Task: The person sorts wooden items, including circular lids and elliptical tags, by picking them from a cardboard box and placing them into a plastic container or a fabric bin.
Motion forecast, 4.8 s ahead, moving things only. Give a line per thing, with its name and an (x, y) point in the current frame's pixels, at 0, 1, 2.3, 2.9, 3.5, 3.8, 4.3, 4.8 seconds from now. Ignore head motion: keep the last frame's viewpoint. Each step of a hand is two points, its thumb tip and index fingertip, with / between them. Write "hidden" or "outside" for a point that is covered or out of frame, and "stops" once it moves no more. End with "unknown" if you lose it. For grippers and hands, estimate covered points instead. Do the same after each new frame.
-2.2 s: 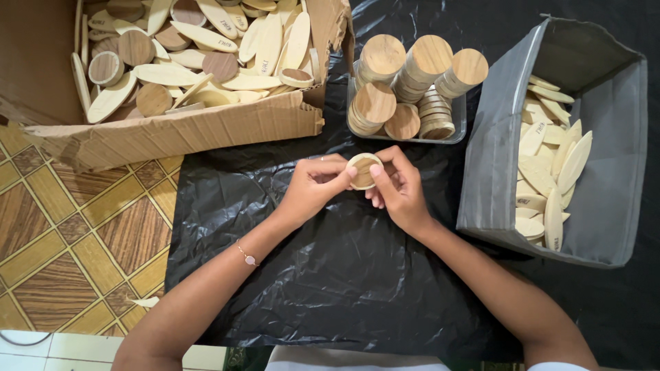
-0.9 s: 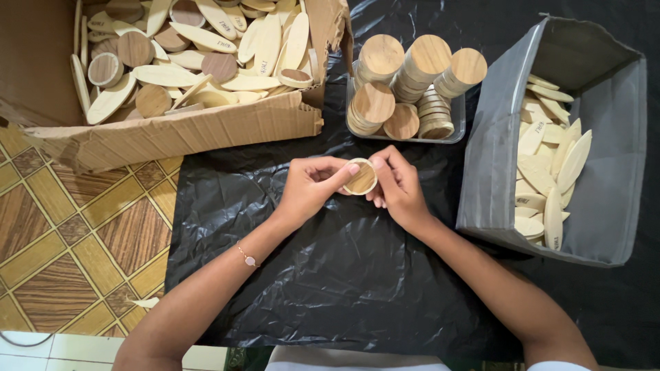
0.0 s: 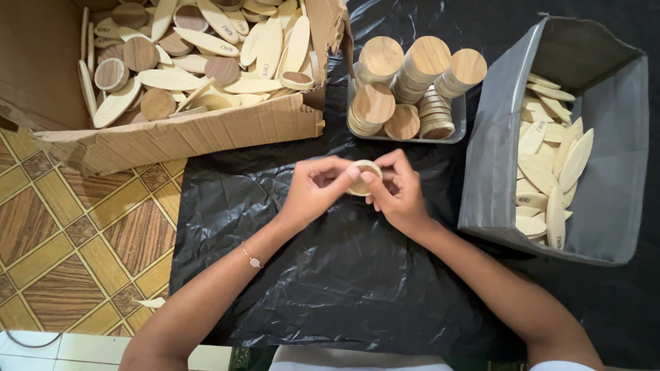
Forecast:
round wooden lid, light brown: (363, 177) (412, 119) (404, 123) stops
round wooden lid, brown with pale rim: (222, 69) (222, 69) (222, 69) (224, 71) (330, 149) (363, 181) (361, 176) (359, 176)
left hand: (360, 171)/(362, 166) (347, 166)/(359, 157) (366, 191)/(378, 186) (244, 85)/(207, 57) (337, 158)/(325, 125) (370, 205)/(369, 175) (342, 183)/(349, 157) (348, 180)/(351, 162)
right hand: (364, 174)/(370, 170) (415, 136)/(423, 128) (346, 209)/(369, 212) (344, 209)/(360, 214) (357, 202)/(356, 204) (370, 183)/(366, 152) (370, 175)/(363, 170) (367, 176)/(363, 169)

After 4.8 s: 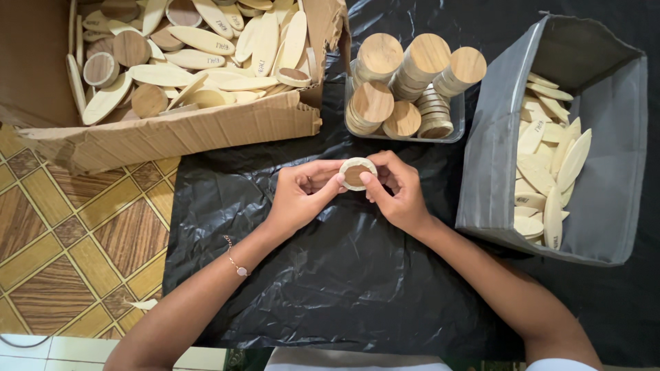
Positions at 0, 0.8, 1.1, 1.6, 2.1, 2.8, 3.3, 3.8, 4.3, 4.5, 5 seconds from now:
round wooden lid, brown with pale rim: (358, 173) (360, 176) (358, 177) (358, 178) (364, 186) (356, 174) (345, 181) (345, 188) (413, 121) (404, 118) (403, 116)
left hand: (347, 178)/(350, 159) (346, 176)/(351, 169) (349, 179)/(350, 169) (347, 178)/(349, 169) (354, 190)/(356, 179) (354, 187)/(349, 151) (338, 166)/(342, 161) (347, 181)/(363, 162) (350, 186)/(362, 166) stops
right hand: (365, 173)/(362, 166) (362, 171)/(356, 157) (362, 171)/(354, 155) (372, 167)/(355, 158) (358, 175)/(357, 171) (349, 185)/(352, 149) (344, 198)/(361, 164) (341, 203)/(349, 167) (401, 135)/(433, 114) (394, 134)/(420, 113) (388, 137)/(411, 107)

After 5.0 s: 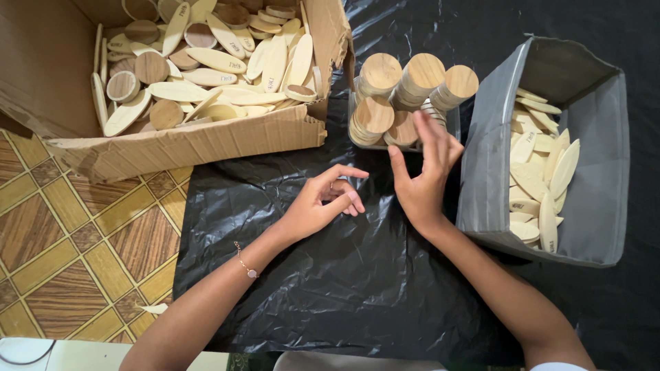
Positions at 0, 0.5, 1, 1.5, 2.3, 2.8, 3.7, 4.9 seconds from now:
round wooden lid, dark center and white ring: (200, 36) (200, 36) (207, 38) (214, 41) (264, 79) (244, 73) (359, 174) (356, 176)
left hand: (356, 194)/(367, 174) (348, 191)/(362, 171) (235, 29)/(245, 16) (224, 53)/(213, 32) (264, 87)/(275, 59) (269, 77)/(268, 74) (343, 182)/(349, 162) (346, 186)/(347, 171)
right hand: (391, 145)/(412, 118) (344, 216)/(362, 222) (342, 211)/(357, 218) (344, 209)/(358, 214) (343, 210)/(361, 217) (344, 211)/(360, 215) (368, 173)/(372, 190) (364, 179)/(369, 194)

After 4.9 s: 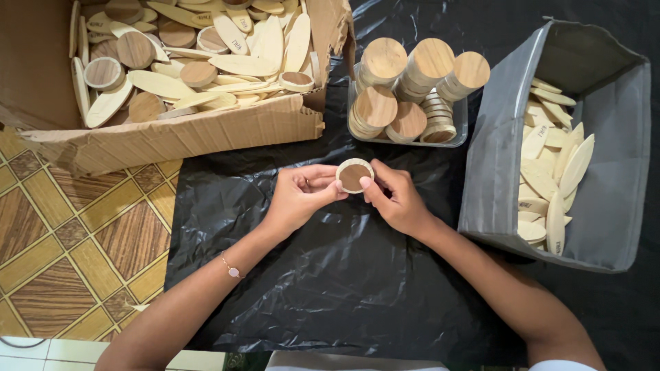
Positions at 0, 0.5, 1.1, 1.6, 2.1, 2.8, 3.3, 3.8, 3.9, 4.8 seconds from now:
round wooden lid, dark center and white ring: (355, 175) (355, 171) (354, 168) (352, 169) (355, 174) (351, 180) (427, 120) (410, 116) stops
left hand: (344, 186)/(345, 168) (347, 189)/(347, 162) (345, 183)/(344, 156) (347, 180)/(345, 148) (347, 180)/(343, 153) (345, 177)/(339, 164) (314, 157)/(339, 164) (314, 159)/(338, 168) (315, 159)/(338, 169) (341, 178)/(349, 177)
right hand: (363, 178)/(368, 193) (366, 172)/(368, 188) (361, 182)/(361, 183) (356, 185)/(365, 186) (371, 163)/(367, 195) (359, 176)/(358, 185) (429, 139)/(439, 131) (409, 136)/(416, 127) (409, 138)/(416, 128) (347, 207)/(347, 210)

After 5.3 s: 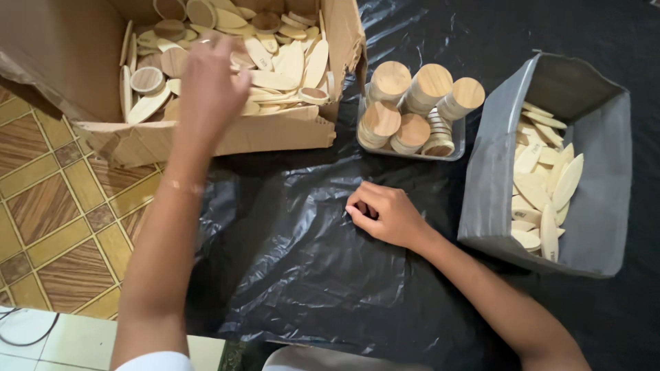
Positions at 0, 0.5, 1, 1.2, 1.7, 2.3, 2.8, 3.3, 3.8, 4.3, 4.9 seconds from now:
round wooden lid, golden center and cream ring: (230, 84) (233, 87) (329, 138) (360, 183) (357, 183) (357, 182) (356, 183) (360, 178) (360, 179) (359, 178) (358, 185)
left hand: (245, 69)/(251, 52) (249, 91)/(224, 66) (313, 116)/(324, 119) (355, 170)/(364, 165) (351, 171)/(362, 165) (356, 176)/(362, 166) (356, 178)/(359, 165) (346, 172)/(356, 156) (362, 189)/(358, 155) (361, 188)/(358, 156) (358, 182)/(359, 161)
right hand: (350, 209)/(351, 213) (352, 208)/(354, 212) (360, 196)/(356, 201) (380, 180)/(373, 197) (372, 177)/(366, 175) (370, 180)/(366, 176) (367, 184)/(368, 175) (372, 177)/(371, 164) (372, 179)/(372, 165) (362, 189)/(372, 163) (364, 190)/(372, 171)

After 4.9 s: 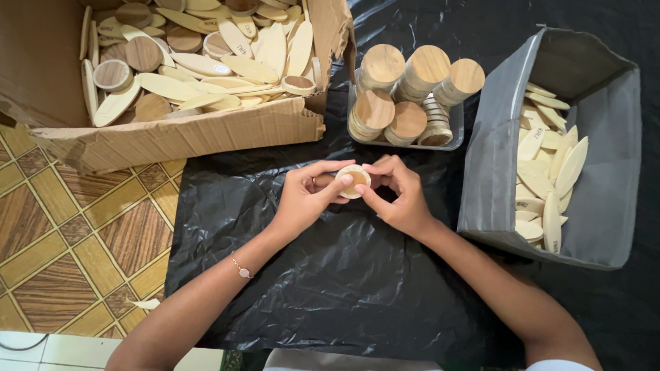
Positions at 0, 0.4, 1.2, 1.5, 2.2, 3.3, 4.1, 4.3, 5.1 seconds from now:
round wooden lid, golden center and cream ring: (353, 181) (381, 160) (409, 119) stops
round wooden lid, brown center and white ring: (299, 85) (299, 85) (299, 85) (299, 85) (299, 85) (303, 85) (360, 180) stops
left hand: (352, 180)/(352, 157) (328, 160)/(350, 154) (322, 160)/(347, 165) (324, 161)/(347, 165) (351, 189)/(363, 181) (314, 89)/(265, 90) (347, 180)/(361, 162) (343, 185)/(356, 165) (344, 181)/(351, 168)
right hand: (359, 188)/(366, 167) (380, 174)/(390, 163) (403, 140)/(420, 120) (410, 134)/(422, 126) (342, 217)/(349, 210) (348, 216)/(353, 219) (372, 182)/(377, 199) (369, 181)/(377, 198) (366, 182)/(375, 198)

